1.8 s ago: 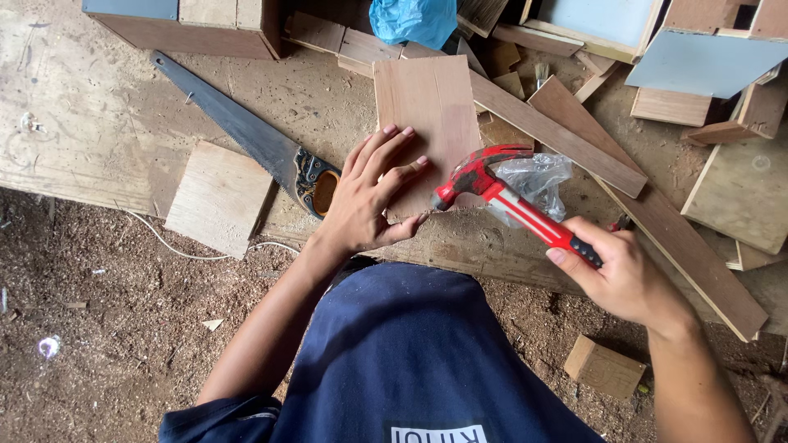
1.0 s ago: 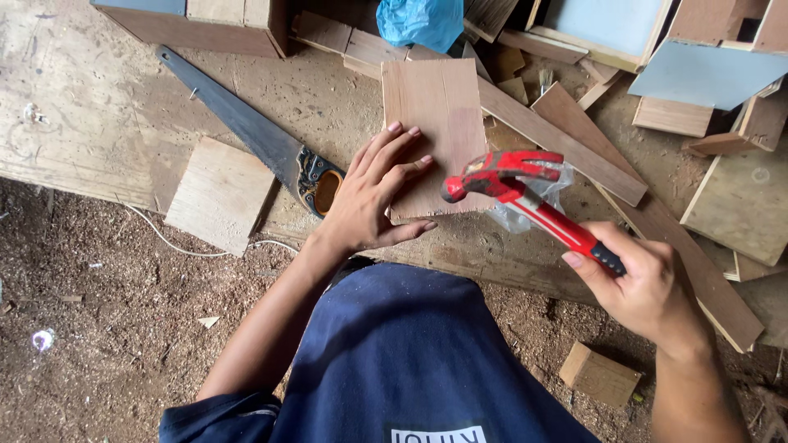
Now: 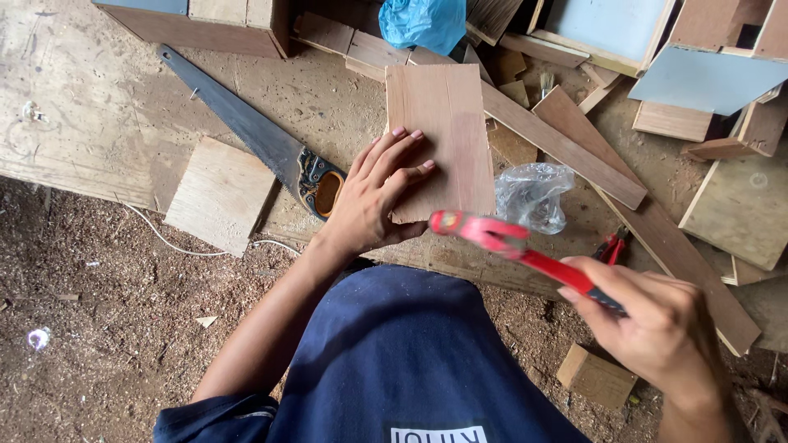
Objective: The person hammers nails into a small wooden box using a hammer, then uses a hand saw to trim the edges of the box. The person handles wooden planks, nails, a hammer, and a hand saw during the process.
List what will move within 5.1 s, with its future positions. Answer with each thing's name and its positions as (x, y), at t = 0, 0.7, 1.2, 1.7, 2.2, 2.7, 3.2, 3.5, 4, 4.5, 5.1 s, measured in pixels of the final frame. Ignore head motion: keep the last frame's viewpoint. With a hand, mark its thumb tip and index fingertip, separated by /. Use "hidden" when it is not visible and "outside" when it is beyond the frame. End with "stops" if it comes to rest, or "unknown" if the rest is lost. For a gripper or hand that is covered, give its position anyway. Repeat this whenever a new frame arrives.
red claw hammer: (527, 256) (544, 247) (519, 253) (533, 249) (558, 242) (549, 247) (511, 248) (531, 247) (516, 251) (522, 217) (492, 115)
left hand: (425, 226)/(432, 162) (429, 224)/(432, 164) (428, 223)/(431, 162) (426, 224)/(430, 162) (426, 226)/(431, 161) (426, 224)/(430, 162) (424, 224)/(430, 162) (425, 225)/(430, 163) (421, 222)/(426, 160) (427, 228)/(413, 149) (379, 110)/(399, 120)
right hand: (576, 289)/(581, 261) (578, 279)/(586, 255) (560, 284)/(563, 258) (562, 284)/(566, 254) (567, 278)/(579, 247) (565, 284)/(576, 253) (561, 298)/(566, 264) (557, 283)/(566, 254) (551, 284)/(556, 252) (549, 262)/(554, 239) (475, 181)/(494, 179)

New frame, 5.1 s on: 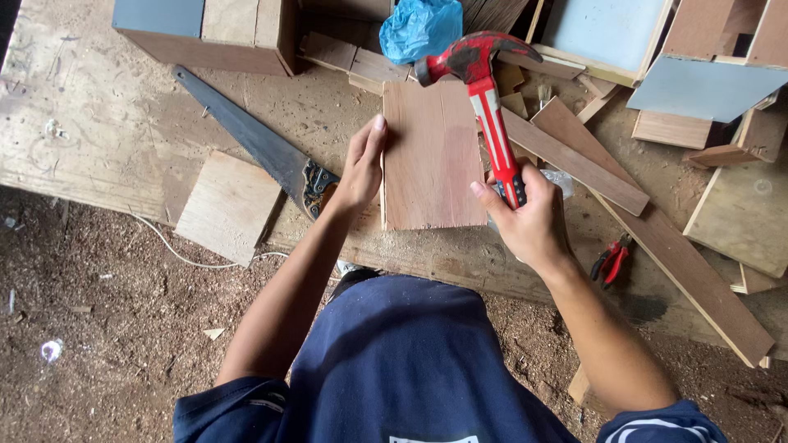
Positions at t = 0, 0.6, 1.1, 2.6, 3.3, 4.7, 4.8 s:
red claw hammer: (490, 121) (483, 125) (487, 125) (474, 137) (507, 104) (511, 133) (497, 137)
small plywood box: (432, 155) (436, 157) (436, 157) (434, 164) (425, 158) (415, 178) (413, 181)
left hand: (380, 119)/(401, 128) (382, 112)/(376, 151) (379, 140)/(394, 130) (413, 169)/(397, 123) (388, 164)/(383, 144) (373, 222)/(372, 204) (370, 227)/(364, 204)
right hand: (475, 185)/(494, 183) (475, 188)/(489, 183) (477, 186)/(490, 185) (459, 205)/(482, 157) (471, 184)/(502, 135) (473, 200)/(493, 184) (469, 202)/(485, 181)

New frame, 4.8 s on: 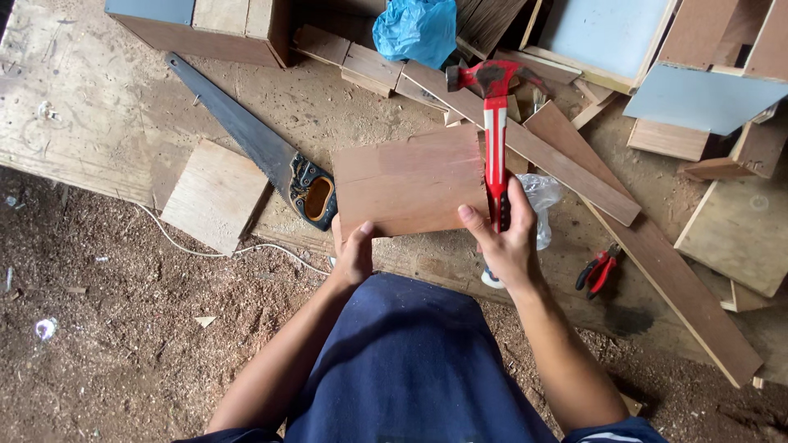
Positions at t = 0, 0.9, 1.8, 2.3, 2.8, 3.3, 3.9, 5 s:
red claw hammer: (495, 140) (535, 192) (536, 267) (511, 246) (511, 246) (511, 246) (511, 246) (541, 212)
small plywood box: (410, 181) (427, 180) stops
small metal nail: hidden hidden hidden hidden hidden (565, 239) (544, 257) hidden
left hand: (365, 226)/(361, 203) (381, 253)/(379, 272) (575, 247)/(573, 247) (554, 230)/(548, 227) (528, 235)/(519, 231) (541, 239)/(529, 225) (544, 265)/(542, 262) (521, 294)/(517, 288)
right hand: (462, 206)/(480, 185) (533, 249)/(530, 231) (601, 254)/(592, 246) (552, 233)/(553, 233) (568, 234)/(564, 227) (566, 244)/(564, 241) (551, 257)/(546, 256) (545, 253)/(558, 244)

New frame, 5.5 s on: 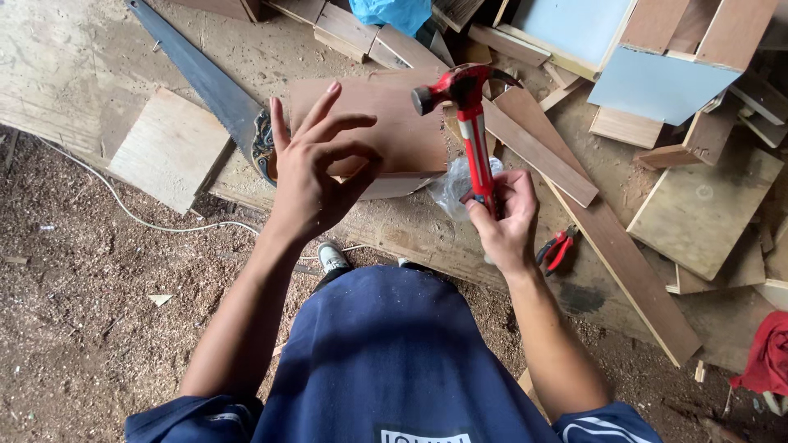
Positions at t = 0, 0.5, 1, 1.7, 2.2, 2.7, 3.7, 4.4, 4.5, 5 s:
red claw hammer: (474, 145) (455, 148) (454, 150) (451, 150) (470, 145) (472, 162) (478, 161) (496, 159) (479, 170) (494, 161)
left hand: (378, 163)/(377, 166) (385, 168)/(385, 164) (384, 165)/(382, 165) (383, 166)/(382, 168) (381, 167)/(380, 165) (382, 170)/(379, 161) (379, 173)/(381, 162) (379, 177)/(381, 168) (382, 176)/(386, 163) (387, 193)/(387, 167)
right hand: (473, 201)/(491, 185) (458, 205)/(474, 187) (458, 205)/(475, 188) (456, 207)/(475, 187) (481, 202)/(484, 175) (504, 201)/(513, 172) (518, 200)/(522, 166) (523, 196)/(532, 160) (519, 205)/(519, 174) (529, 198)/(531, 161)

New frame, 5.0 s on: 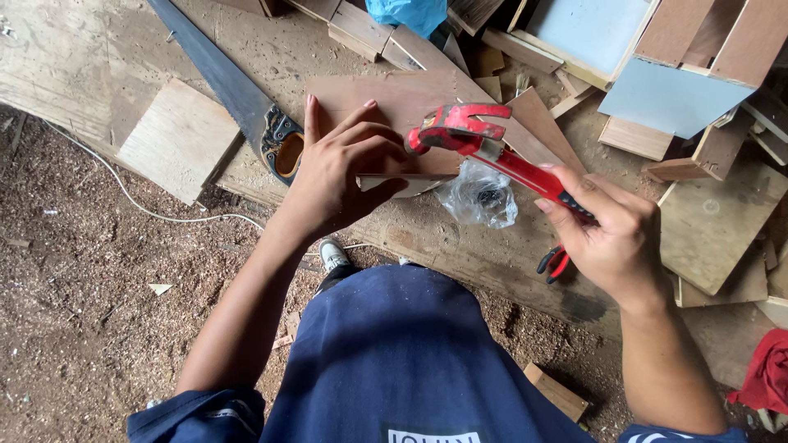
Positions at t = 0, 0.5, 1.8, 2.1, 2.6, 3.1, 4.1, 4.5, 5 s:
red claw hammer: (505, 160) (505, 151) (494, 153) (491, 154) (490, 154) (492, 155) (495, 169) (500, 169) (496, 175)
left hand: (398, 187)/(400, 160) (412, 169)/(411, 161) (397, 163)/(394, 155) (399, 163)/(396, 153) (396, 160)/(394, 154) (400, 169)/(401, 158) stops
right hand: (543, 197)/(547, 160) (538, 196)/(551, 159) (529, 195)/(539, 160) (528, 198)/(538, 163) (524, 197)/(534, 164) (529, 197)/(537, 161) (531, 202)/(537, 167) (541, 204)/(546, 166) (537, 208)/(544, 172)

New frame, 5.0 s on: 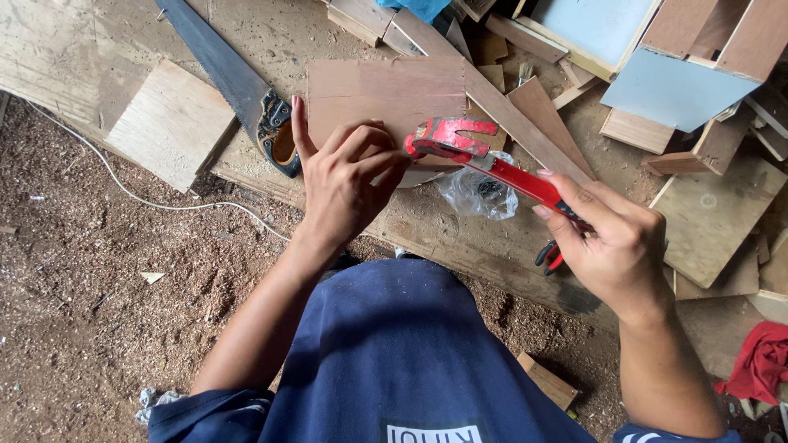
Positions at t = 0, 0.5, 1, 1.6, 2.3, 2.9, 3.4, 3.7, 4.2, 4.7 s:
red claw hammer: (502, 171) (516, 160) (518, 165) (511, 175) (522, 168) (534, 163) (515, 167) (513, 168) (522, 180) (497, 182)
left hand: (404, 160)/(405, 153) (401, 164)/(407, 157) (403, 163)/(407, 158) (406, 164)/(408, 159) (366, 149)/(360, 124) (376, 174)/(360, 137) stops
right hand: (543, 205)/(552, 169) (554, 198)/(565, 159) (543, 201)/(557, 161) (547, 213)/(559, 175) (547, 209)/(564, 175) (555, 202)/(575, 165) (543, 207)/(558, 170) (542, 210)/(556, 173) (549, 208)/(559, 176) (541, 224)/(546, 186)

